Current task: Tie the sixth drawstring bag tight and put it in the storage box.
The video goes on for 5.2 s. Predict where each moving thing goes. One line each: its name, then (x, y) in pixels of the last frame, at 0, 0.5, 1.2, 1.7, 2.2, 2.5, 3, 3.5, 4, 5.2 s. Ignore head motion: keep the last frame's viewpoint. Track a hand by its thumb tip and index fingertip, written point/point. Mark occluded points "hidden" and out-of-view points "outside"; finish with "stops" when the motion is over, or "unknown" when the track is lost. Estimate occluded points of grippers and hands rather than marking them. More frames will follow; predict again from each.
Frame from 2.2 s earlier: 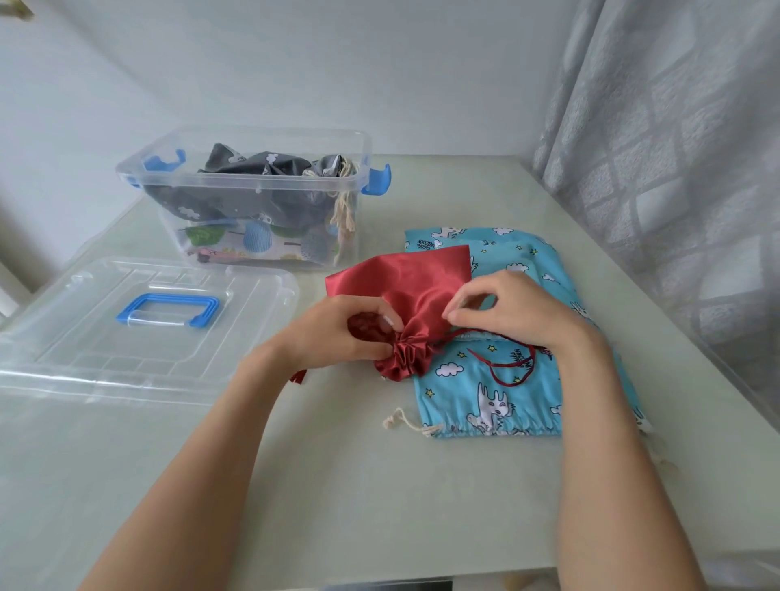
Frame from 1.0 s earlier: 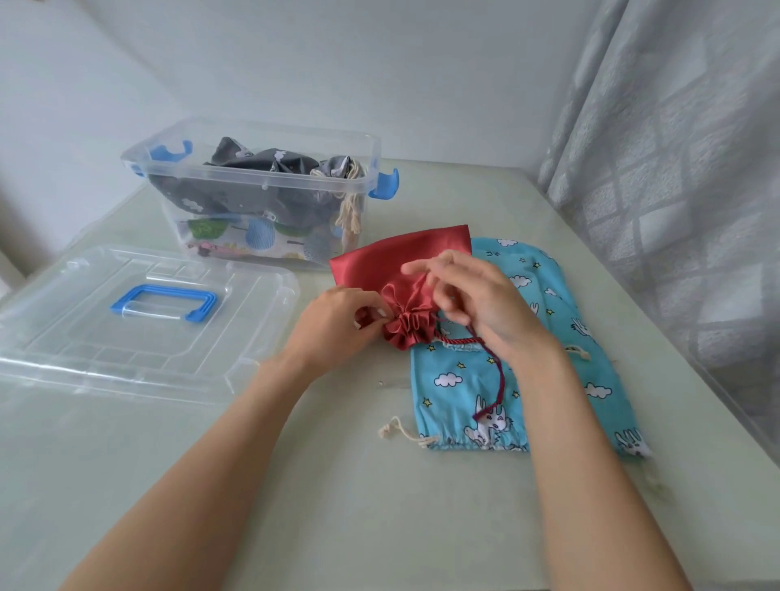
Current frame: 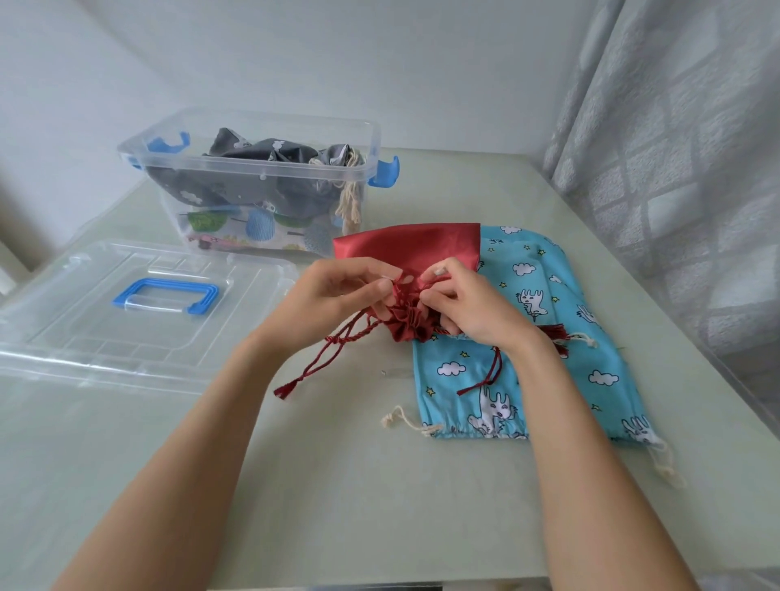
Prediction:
red satin drawstring bag: (408, 266) (408, 255) (400, 276) (399, 274) (386, 284) (387, 304) (382, 304) (386, 304) (384, 300) (393, 297)
left hand: (393, 286)/(407, 280) (401, 286)/(421, 263) (398, 278)/(400, 250) (405, 295)/(395, 251) (404, 297)/(399, 283) (404, 303)/(408, 288) (395, 286)/(399, 290) (387, 281)/(400, 267) (378, 274)/(381, 267) (380, 281)/(384, 294)
right hand: (422, 291)/(423, 285) (410, 272)/(405, 290) (401, 266)/(413, 304) (409, 267)/(398, 282) (407, 269)/(392, 280) (412, 281)/(401, 277) (403, 296)/(407, 286) (399, 273)/(406, 270) (412, 265)/(413, 258) (455, 254)/(440, 233)

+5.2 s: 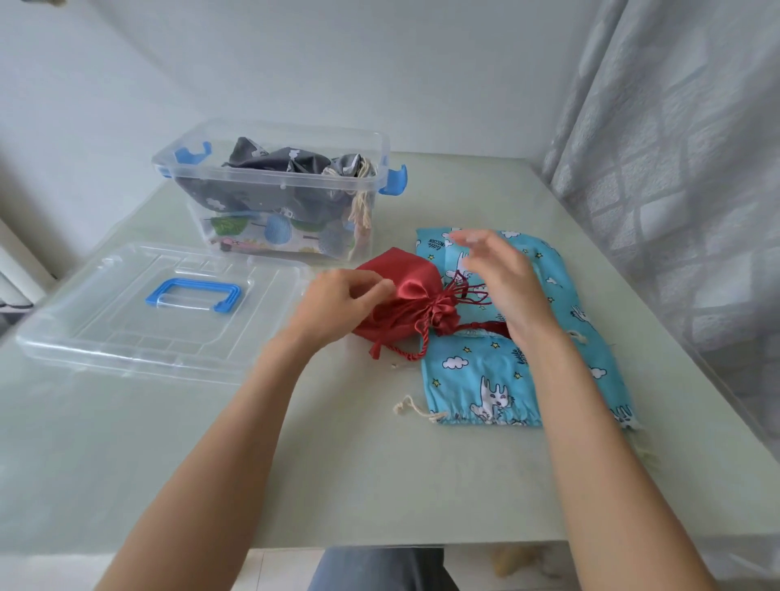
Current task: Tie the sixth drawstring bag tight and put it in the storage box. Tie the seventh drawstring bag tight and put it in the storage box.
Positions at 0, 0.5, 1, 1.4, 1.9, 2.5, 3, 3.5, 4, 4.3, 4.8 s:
red satin drawstring bag: (402, 296) (387, 242) (248, 11) (235, 26) (266, 136) (269, 149) stops
small blue unicorn drawstring bag: (469, 274) (469, 274) (469, 274) (469, 274) (469, 274) (469, 274) (469, 274) (496, 286) (469, 267) (469, 275) (460, 279)
left hand: (391, 282)/(394, 293) (355, 237)/(373, 223) (224, 47)/(219, 15) (230, 81)/(207, 21) (283, 139)/(289, 122) (287, 101)/(292, 105) (459, 377)/(452, 341) (441, 322)/(439, 318) (385, 275)/(393, 278) (349, 262)/(357, 268) (362, 237)/(378, 267)
right hand: (460, 258)/(446, 238) (413, 253)/(420, 236) (281, 8)/outside (265, 27)/outside (294, 139)/(290, 144) (331, 125)/(328, 137) (492, 381)/(484, 352) (550, 329)/(549, 325) (530, 230)/(525, 267) (554, 256)/(568, 282) (553, 240)/(547, 261)

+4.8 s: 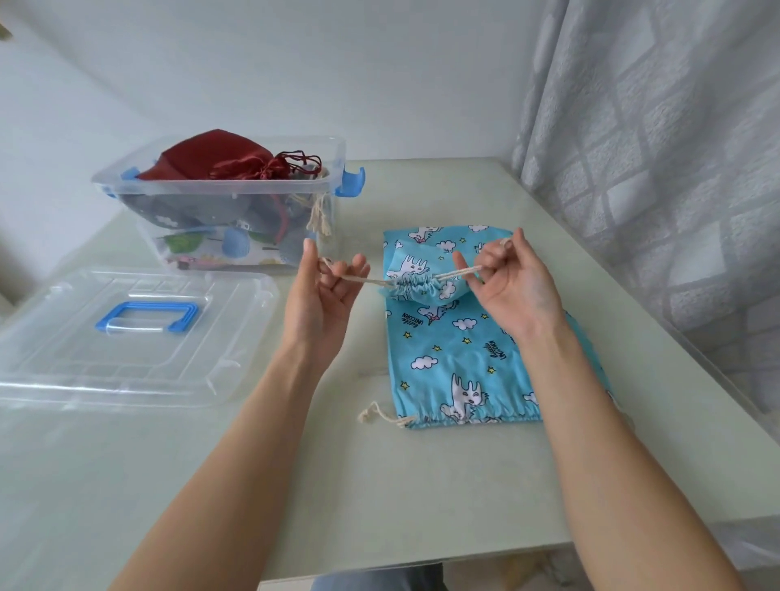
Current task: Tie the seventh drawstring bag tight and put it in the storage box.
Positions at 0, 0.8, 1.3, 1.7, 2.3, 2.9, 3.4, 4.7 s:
small blue unicorn drawstring bag: (424, 277) (419, 295) (393, 313) (402, 307) (412, 311) (410, 302) (403, 306) (415, 328)
left hand: (315, 240)/(331, 269) (338, 262)/(327, 294) (364, 248)/(365, 253) (370, 277)/(378, 270) (367, 277)/(383, 285) (318, 249)/(325, 257) (348, 264)/(353, 267) (373, 285)/(360, 266)
right hand: (514, 228)/(508, 249) (469, 240)/(491, 266) (347, 281)/(350, 296) (400, 266)/(395, 270) (405, 284)/(399, 273) (434, 244)/(422, 254) (370, 311)/(373, 287) (472, 274)/(482, 268)

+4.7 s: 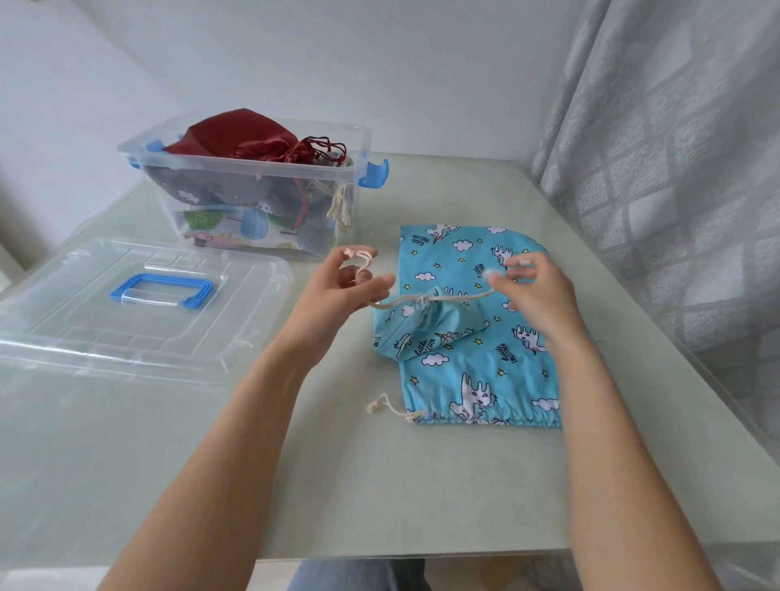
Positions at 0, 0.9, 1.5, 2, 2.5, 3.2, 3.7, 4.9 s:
small blue unicorn drawstring bag: (427, 324) (425, 330) (421, 332) (417, 337) (414, 337) (410, 336) (411, 330) (408, 329)
left hand: (391, 277)/(379, 257) (428, 315)/(419, 306) (395, 281)/(405, 298) (412, 316)/(428, 273) (412, 288)/(416, 284) (406, 278)/(402, 274) (418, 291)/(401, 276) (409, 286)/(399, 285)
right hand: (489, 276)/(500, 270) (447, 262)/(438, 289) (434, 283)/(434, 283) (419, 285)/(417, 294) (405, 291)/(413, 302) (414, 280)/(415, 294) (421, 272)/(406, 274) (421, 277)/(423, 275)

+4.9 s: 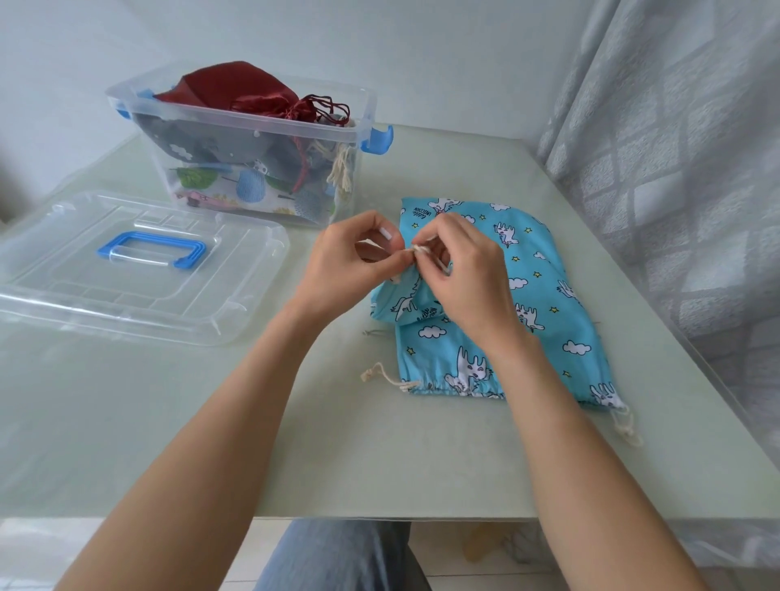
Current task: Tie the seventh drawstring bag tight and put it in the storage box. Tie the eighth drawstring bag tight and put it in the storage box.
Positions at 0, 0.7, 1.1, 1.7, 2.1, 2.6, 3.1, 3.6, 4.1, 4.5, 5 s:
small blue unicorn drawstring bag: (407, 296) (416, 288) (421, 290) (413, 305) (431, 302) (292, 57) (272, 123) (263, 105) stops
large blue unicorn drawstring bag: (524, 307) (524, 307) (524, 307) (524, 307) (524, 307) (524, 307) (524, 307) (524, 307) (524, 307) (494, 307) (496, 299)
left hand: (410, 255)/(399, 252) (389, 237)/(390, 232) (380, 242)/(381, 236) (394, 243)/(408, 232) (413, 291)/(419, 266) (239, 59)/(227, 2) (253, 115)/(255, 93) (307, 101)/(318, 93) (410, 397)/(413, 364) (378, 376)/(380, 362) (342, 301)/(351, 318)
right hand: (422, 246)/(424, 244) (430, 245)/(444, 244) (449, 248)/(460, 252) (407, 311)/(406, 264) (460, 309)/(457, 309) (351, 88)/(350, 44) (301, 117)/(299, 123) (375, 129)/(365, 118) (570, 397)/(567, 339) (594, 401)/(600, 381) (616, 399)/(616, 417)

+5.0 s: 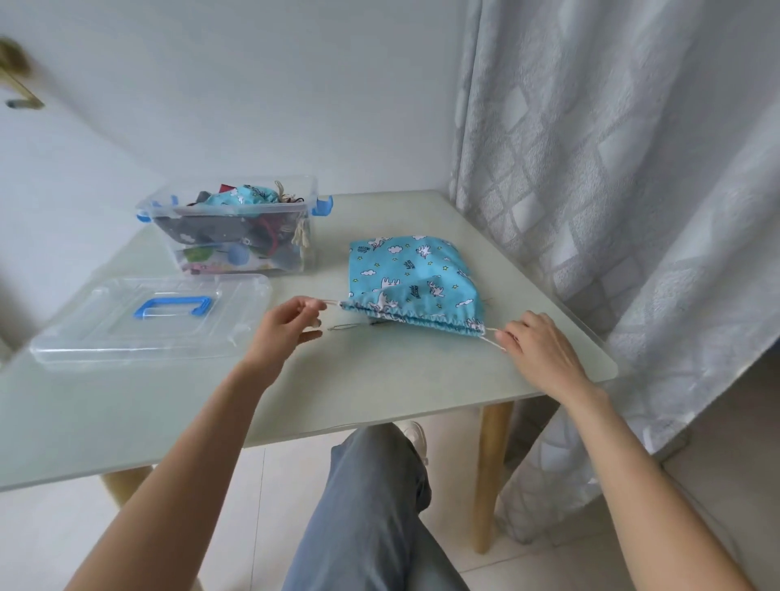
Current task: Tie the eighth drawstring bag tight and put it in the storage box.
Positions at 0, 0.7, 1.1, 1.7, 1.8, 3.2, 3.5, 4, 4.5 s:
large blue unicorn drawstring bag: (411, 283) (405, 254) (400, 261) (396, 257) (396, 257) (388, 248) (387, 247) (385, 246) (378, 234)
left hand: (315, 303)/(323, 311) (306, 275)/(300, 283) (343, 287)/(341, 300) (317, 313)/(317, 313) (313, 314)/(313, 314) (309, 281)/(307, 276) (322, 320)/(330, 309) (321, 311)/(320, 305) (332, 263)/(330, 259)
right hand: (501, 332)/(508, 346) (496, 260)/(504, 285) (433, 306)/(452, 309) (467, 311)/(472, 312) (469, 311)/(473, 314) (356, 264)/(349, 268) (356, 272)/(354, 268) (352, 276)/(351, 275) (326, 283)/(329, 277)

